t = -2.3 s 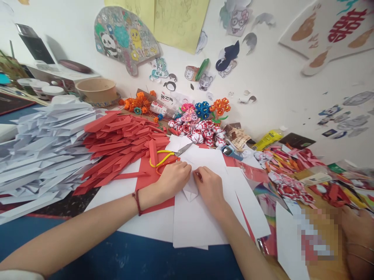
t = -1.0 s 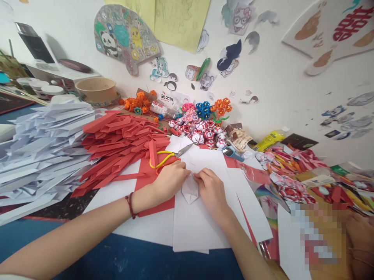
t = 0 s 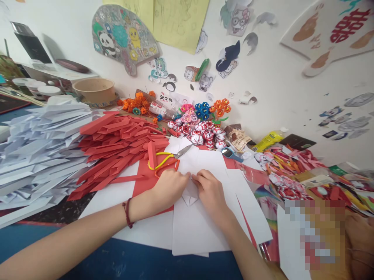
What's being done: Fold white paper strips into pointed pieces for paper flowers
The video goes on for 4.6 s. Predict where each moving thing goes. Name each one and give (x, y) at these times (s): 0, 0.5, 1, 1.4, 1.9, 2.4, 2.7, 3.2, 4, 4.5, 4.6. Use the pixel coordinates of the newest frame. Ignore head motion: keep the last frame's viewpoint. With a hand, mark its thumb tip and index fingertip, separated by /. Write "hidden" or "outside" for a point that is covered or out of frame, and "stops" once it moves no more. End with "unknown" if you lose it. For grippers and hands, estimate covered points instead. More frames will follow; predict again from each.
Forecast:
left hand: (181, 180)/(185, 180) (181, 179)/(183, 180) (183, 173)/(182, 177) (184, 173)/(183, 176) (186, 174)/(182, 179) (185, 177)/(186, 178) (184, 177)/(182, 180) (183, 177)/(183, 179) (181, 176)/(188, 174) stops

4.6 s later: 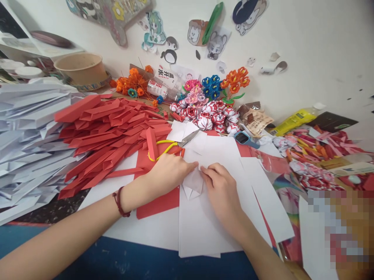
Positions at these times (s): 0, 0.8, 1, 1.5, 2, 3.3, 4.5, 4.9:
left hand: (186, 167)/(193, 167) (186, 168)/(191, 168) (187, 168)/(191, 168) (187, 166)/(191, 164) (186, 167)/(193, 163) (187, 168)/(195, 161) (186, 169)/(197, 159) (186, 169)/(198, 159)
right hand: (207, 172)/(200, 176) (205, 175)/(200, 176) (204, 175)/(200, 175) (207, 170)/(199, 167) stops

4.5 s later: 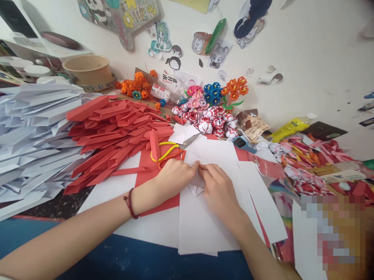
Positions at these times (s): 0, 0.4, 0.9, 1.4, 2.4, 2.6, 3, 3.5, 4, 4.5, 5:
small folded white paper: (196, 180) (197, 180) (197, 180) (196, 179) (197, 179) (206, 167) (206, 161) (204, 157) (204, 158) (201, 168) (199, 166)
left hand: (187, 170)/(197, 161) (187, 170)/(198, 161) (186, 170)/(196, 163) (190, 167)/(185, 173) (198, 165)/(195, 165) (200, 162)/(196, 162) (197, 159)/(194, 162) (196, 151)/(192, 155) (196, 156)/(191, 158) (194, 166)/(194, 162) (193, 163)/(197, 160)
right hand: (209, 178)/(196, 171) (208, 174)/(198, 171) (209, 174)/(199, 169) (205, 171)/(200, 165) (206, 167)/(207, 169) (218, 163)/(219, 165) (221, 159)/(221, 161) (213, 163)/(211, 171) (215, 161)/(213, 163) (208, 166)/(209, 168) (207, 164)/(204, 164)

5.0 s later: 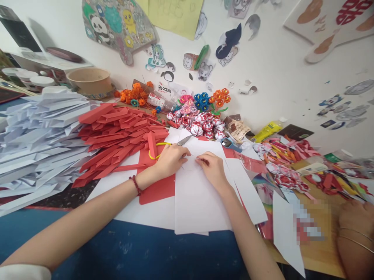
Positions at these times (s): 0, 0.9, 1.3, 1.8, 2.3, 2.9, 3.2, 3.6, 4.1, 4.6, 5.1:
left hand: (186, 159)/(190, 157) (187, 158)/(192, 158) (185, 157)/(191, 161) (190, 163)/(188, 166) (190, 164)/(187, 167) (189, 163)/(184, 166) (189, 164)/(184, 167) (188, 165)/(183, 167) (187, 164)/(183, 167) (188, 164)/(183, 166) (190, 165)/(188, 165)
right hand: (198, 160)/(196, 160) (200, 161)/(195, 159) (203, 162)/(197, 165) (200, 165)/(196, 166) (200, 165)/(196, 168) (200, 166)/(197, 168) (199, 167)/(197, 169) (198, 167)/(197, 169) (200, 166)/(198, 169) (203, 167)/(200, 167) (199, 166)/(194, 164)

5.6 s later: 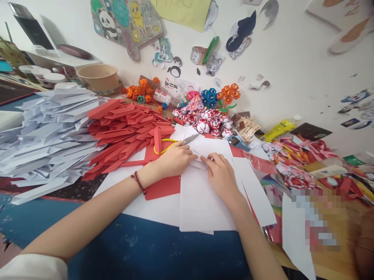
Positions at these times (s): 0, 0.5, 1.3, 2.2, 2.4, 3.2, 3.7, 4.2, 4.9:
left hand: (190, 159)/(196, 159) (191, 160)/(188, 160) (189, 160)/(184, 164) (192, 163)/(187, 165) (192, 160)/(189, 164) (191, 159)/(188, 160) (191, 158)/(188, 161) (190, 156)/(187, 160) (191, 156)/(190, 157)
right hand: (211, 165)/(202, 158) (209, 163)/(207, 164) (205, 167)/(204, 166) (206, 165)/(204, 168) (207, 164)/(205, 167) (205, 165)/(206, 165) stops

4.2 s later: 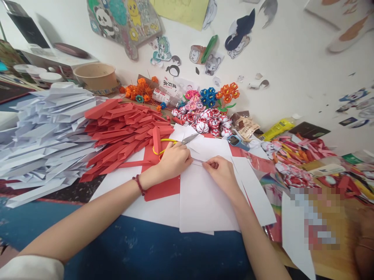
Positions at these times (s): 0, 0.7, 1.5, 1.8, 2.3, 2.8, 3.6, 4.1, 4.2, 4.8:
left hand: (190, 157)/(187, 160) (191, 156)/(190, 157) (184, 154)/(185, 161) (197, 155)/(193, 156) (195, 157)/(193, 158) (194, 156)/(193, 157) (191, 163)/(186, 166) (197, 164)/(194, 166) (198, 165)/(195, 165) (197, 162)/(189, 162)
right hand: (205, 163)/(207, 166) (206, 163)/(208, 166) (208, 165)/(210, 165) (208, 164)/(210, 162) (202, 162)/(203, 161) (203, 163)/(204, 162) (209, 167)/(203, 170) (204, 164)/(202, 168) (205, 163)/(202, 168) (217, 162)/(212, 167)

